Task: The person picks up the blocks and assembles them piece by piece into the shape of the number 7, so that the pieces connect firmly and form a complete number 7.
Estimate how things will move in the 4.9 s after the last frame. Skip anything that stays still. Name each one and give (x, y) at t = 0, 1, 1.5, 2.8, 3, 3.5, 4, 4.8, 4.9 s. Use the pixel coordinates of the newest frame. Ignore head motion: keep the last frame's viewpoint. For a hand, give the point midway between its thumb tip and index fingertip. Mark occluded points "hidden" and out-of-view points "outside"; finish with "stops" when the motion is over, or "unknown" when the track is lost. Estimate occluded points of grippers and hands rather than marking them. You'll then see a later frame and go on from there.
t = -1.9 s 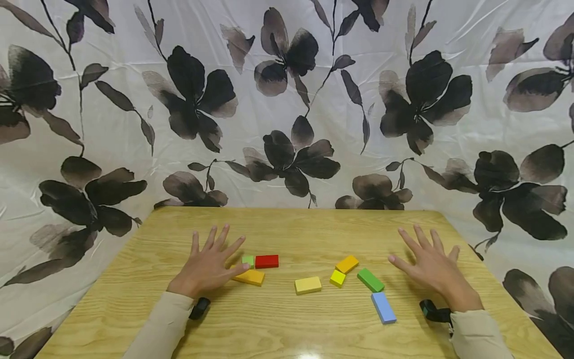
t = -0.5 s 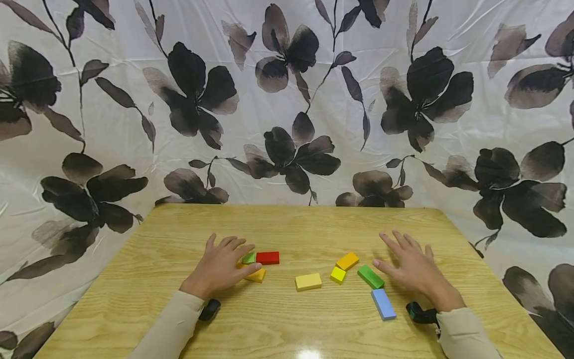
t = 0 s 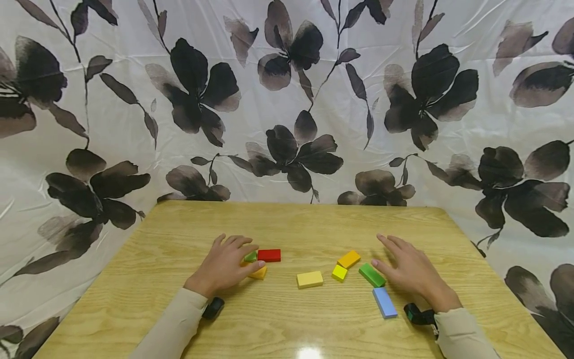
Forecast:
left hand: (254, 254) (261, 259) (264, 261) (290, 269) (293, 270) (296, 273) (300, 275) stops
right hand: (366, 246) (359, 257) (357, 260) (356, 263) stops

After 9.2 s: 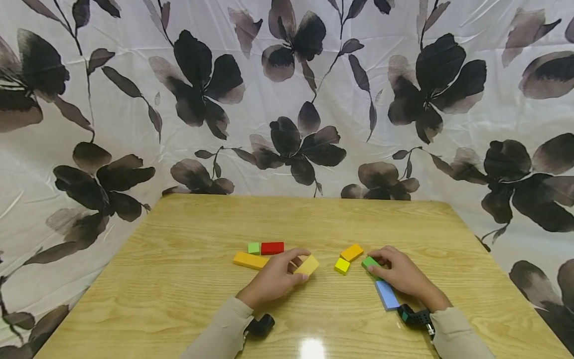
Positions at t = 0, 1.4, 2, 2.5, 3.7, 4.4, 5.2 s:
pale yellow rectangular block: (306, 267) (305, 278) (304, 282) (305, 287) stops
left hand: (302, 263) (299, 270) (299, 272) (300, 277) stops

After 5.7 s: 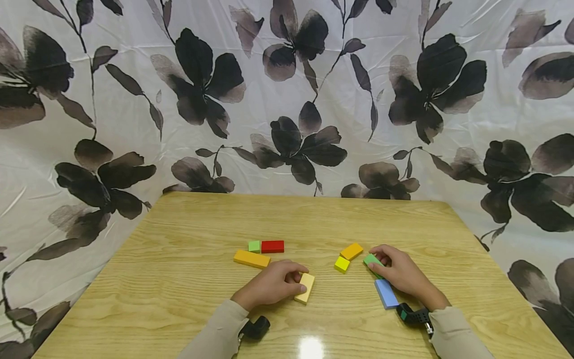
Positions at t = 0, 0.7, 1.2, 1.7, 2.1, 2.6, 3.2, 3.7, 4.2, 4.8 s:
green rectangular block: (374, 264) (374, 263) (376, 264) (377, 263) (376, 254) (368, 250) (348, 249) (338, 250) (329, 252) (320, 256)
left hand: (300, 278) (299, 279) (298, 279) (298, 278) (298, 276) (297, 277) (289, 268) (274, 254) (258, 246) (250, 245)
right hand: (359, 257) (359, 256) (360, 255) (363, 249) (362, 240) (356, 236) (338, 237) (330, 238) (322, 241) (313, 245)

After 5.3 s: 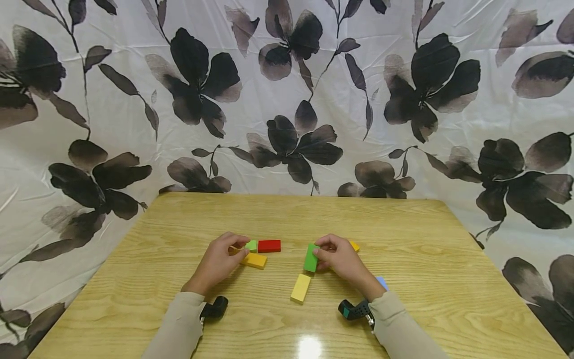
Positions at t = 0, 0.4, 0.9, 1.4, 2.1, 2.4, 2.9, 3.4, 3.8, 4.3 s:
left hand: (242, 245) (241, 246) (241, 246) (241, 248) (242, 249) (241, 252) (242, 255) stops

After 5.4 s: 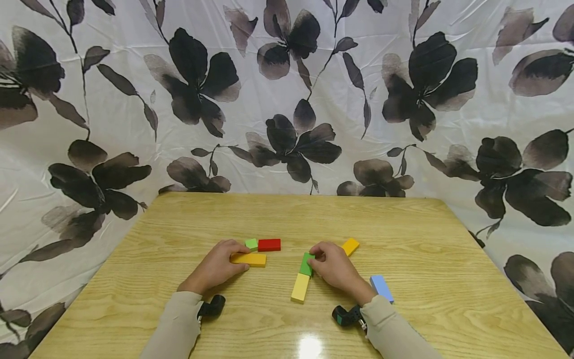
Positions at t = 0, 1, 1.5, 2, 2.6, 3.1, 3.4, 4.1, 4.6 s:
left hand: (243, 258) (245, 258) (245, 257) (248, 254) (250, 255) (249, 251) (251, 247) stops
right hand: (300, 256) (300, 257) (301, 254) (305, 251) (316, 250) (334, 247) (344, 248) (360, 257) (360, 263)

